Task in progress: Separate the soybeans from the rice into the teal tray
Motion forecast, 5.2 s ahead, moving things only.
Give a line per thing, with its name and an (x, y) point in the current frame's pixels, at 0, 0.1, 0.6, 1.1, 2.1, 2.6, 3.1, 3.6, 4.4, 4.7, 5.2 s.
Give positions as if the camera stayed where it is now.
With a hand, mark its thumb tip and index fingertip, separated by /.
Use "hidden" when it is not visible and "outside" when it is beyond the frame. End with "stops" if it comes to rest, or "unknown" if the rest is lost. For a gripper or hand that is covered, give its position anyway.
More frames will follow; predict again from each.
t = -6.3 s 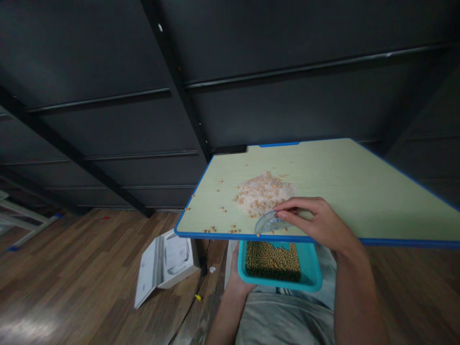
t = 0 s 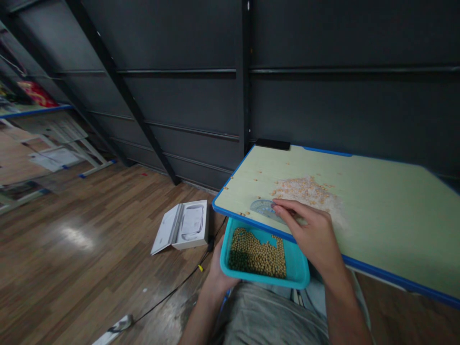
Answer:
teal plastic tray: (264, 254) (263, 254) (258, 251) (257, 250) (227, 239) (199, 220) (204, 216) stops
clear plastic protractor: (267, 209) (263, 210) (262, 212) (258, 211) (227, 171) (212, 173) (203, 175) (216, 176) (224, 188) (227, 169) (222, 173)
left hand: (234, 234)/(244, 234) (233, 234)/(242, 235) (230, 235)/(238, 232) (227, 233)/(236, 234) (203, 231)/(211, 231) (176, 228)/(185, 220) (183, 230)/(190, 221) stops
right hand: (279, 210)/(272, 206) (276, 211)/(269, 207) (276, 212)/(269, 207) (271, 212)/(264, 205) (235, 167)/(227, 160) (222, 171)/(213, 168) (215, 174)/(207, 171) (225, 176)/(218, 172) (222, 187)/(215, 181) (230, 168)/(224, 161) (228, 169)/(221, 164)

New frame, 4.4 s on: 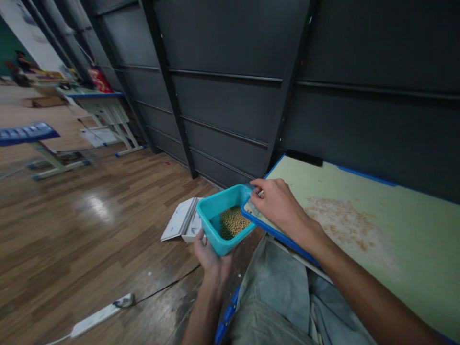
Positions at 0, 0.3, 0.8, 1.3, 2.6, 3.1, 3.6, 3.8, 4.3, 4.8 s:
teal plastic tray: (228, 218) (228, 217) (227, 217) (227, 221) (254, 258) (259, 261) (264, 263) stops
clear plastic protractor: (256, 193) (260, 175) (255, 178) (274, 195) (294, 199) (287, 203) (274, 208) (273, 199) (287, 185) (282, 190)
left hand: (206, 228)/(213, 221) (206, 228)/(213, 221) (205, 227)/(214, 219) (205, 232)/(212, 224) (229, 238)/(234, 228) unknown
right hand: (255, 192)/(248, 184) (265, 174)/(259, 166) (262, 175)/(254, 168) (281, 189)/(272, 180) (303, 198)/(293, 187) (296, 202)/(285, 193) (286, 209)/(272, 201) (283, 200)/(272, 191) (296, 183)/(286, 176) (288, 186)/(280, 181)

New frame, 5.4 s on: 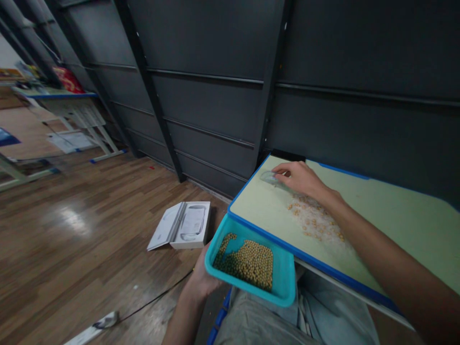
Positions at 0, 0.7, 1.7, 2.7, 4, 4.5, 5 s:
teal plastic tray: (250, 260) (255, 262) (265, 262) (266, 263) (282, 277) (281, 273) (285, 275)
clear plastic protractor: (272, 178) (282, 189) (276, 199) (275, 200) (325, 211) (310, 212) (308, 215)
left hand: (228, 238)/(235, 242) (232, 240)/(240, 247) (244, 248)/(244, 247) (244, 250)/(240, 251) (257, 255)/(265, 255) (257, 255)/(261, 257) (258, 245)/(269, 248)
right hand: (278, 175)/(273, 173) (291, 186)/(284, 183) (285, 196)/(273, 192) (285, 198)/(274, 193) (342, 214)/(332, 203) (322, 215)/(312, 204) (319, 217)/(309, 208)

